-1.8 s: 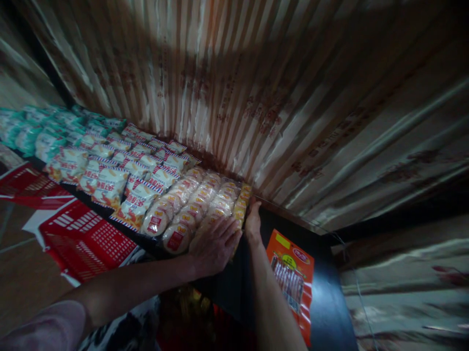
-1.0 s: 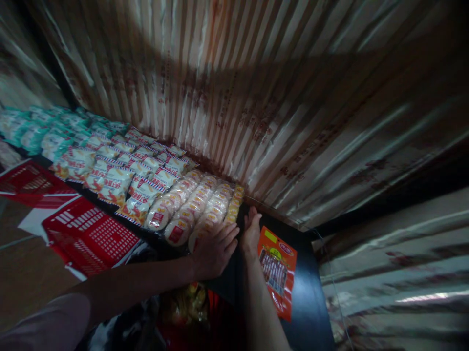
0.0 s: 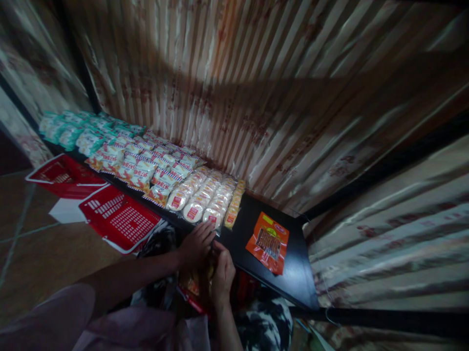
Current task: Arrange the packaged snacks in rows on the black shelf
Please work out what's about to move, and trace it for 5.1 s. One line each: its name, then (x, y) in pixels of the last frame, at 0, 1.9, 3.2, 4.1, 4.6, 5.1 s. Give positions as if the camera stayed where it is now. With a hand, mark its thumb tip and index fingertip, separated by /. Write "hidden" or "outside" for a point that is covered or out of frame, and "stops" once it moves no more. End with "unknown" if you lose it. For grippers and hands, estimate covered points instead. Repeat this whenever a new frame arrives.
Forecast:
small yellow cracker packet: hidden (203, 261) (218, 267) (216, 262) (225, 252) (229, 243)
left hand: (210, 247)/(216, 235) (200, 268)/(204, 266) (205, 267)/(205, 267) (209, 251)/(210, 247) (216, 258)/(220, 254) (217, 251)/(222, 246)
right hand: (223, 252)/(214, 245) (210, 266)/(207, 265) (227, 268)/(225, 260) (218, 272)/(215, 264) (227, 261)/(224, 255) (230, 253)/(229, 248)

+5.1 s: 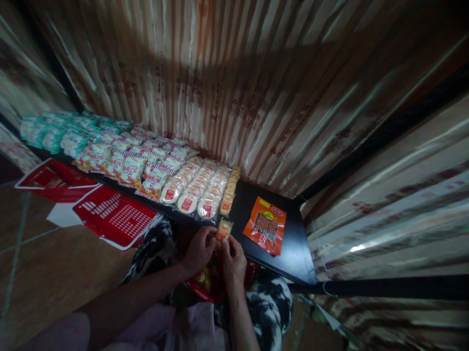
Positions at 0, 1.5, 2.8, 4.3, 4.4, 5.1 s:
small yellow cracker packet: (224, 230) (229, 209) (225, 208) (228, 201) stops
left hand: (213, 239)/(218, 234) (219, 227)/(226, 216) (219, 223)/(224, 217) (225, 218)/(230, 210) stops
right hand: (225, 240)/(225, 235) (229, 217)/(229, 216) (227, 214)/(229, 218) (243, 197)/(240, 194) (241, 197)/(237, 193) (241, 192)/(238, 188)

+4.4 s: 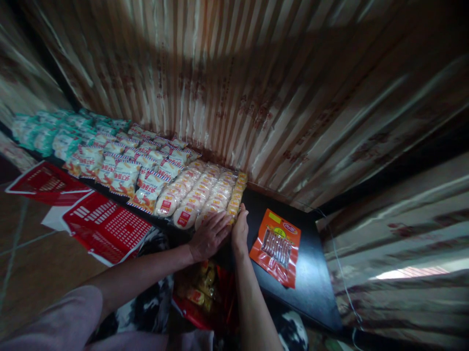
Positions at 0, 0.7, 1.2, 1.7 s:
left hand: (227, 237)/(233, 227) (226, 236)/(231, 228) (227, 237)/(233, 227) (225, 245)/(232, 238)
right hand: (247, 212)/(243, 205) (247, 206)/(243, 199) (251, 197)/(243, 192) (255, 230)/(249, 219)

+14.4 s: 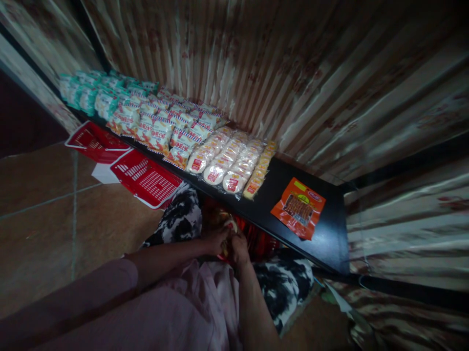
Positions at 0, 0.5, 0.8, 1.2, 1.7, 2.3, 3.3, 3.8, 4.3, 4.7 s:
round white rice cracker packet with red label: hidden (232, 230) (231, 230) (230, 233) (227, 233) (230, 234) (228, 222) (225, 208) (227, 195) (219, 188)

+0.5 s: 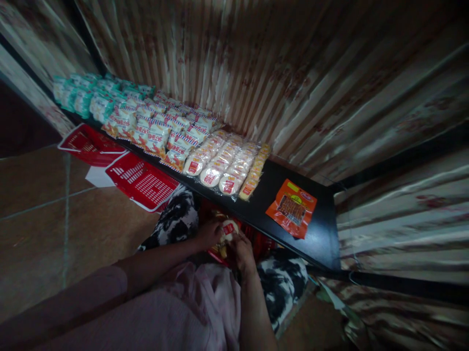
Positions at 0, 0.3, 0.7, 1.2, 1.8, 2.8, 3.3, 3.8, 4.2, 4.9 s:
round white rice cracker packet with red label: (229, 231) (227, 231) (226, 234) (224, 234) (227, 236) (224, 223) (222, 209) (223, 197) (216, 190) (208, 178)
left hand: (221, 230)/(224, 227) (220, 227)/(222, 223) (219, 228)/(221, 227) (219, 224)/(220, 218) (228, 220)/(227, 214) (217, 221)/(220, 217) (215, 205)/(217, 201) (216, 193)/(218, 187) (207, 188)/(208, 182) (201, 180)/(201, 170)
right hand: (232, 230)/(229, 229) (233, 231)/(233, 230) (235, 232)/(234, 233) (232, 236)/(231, 231) (234, 236)/(232, 235) (230, 231)/(230, 229) (225, 217)/(226, 219) (227, 209)/(232, 203) (217, 203)/(222, 197) (208, 196)/(214, 185)

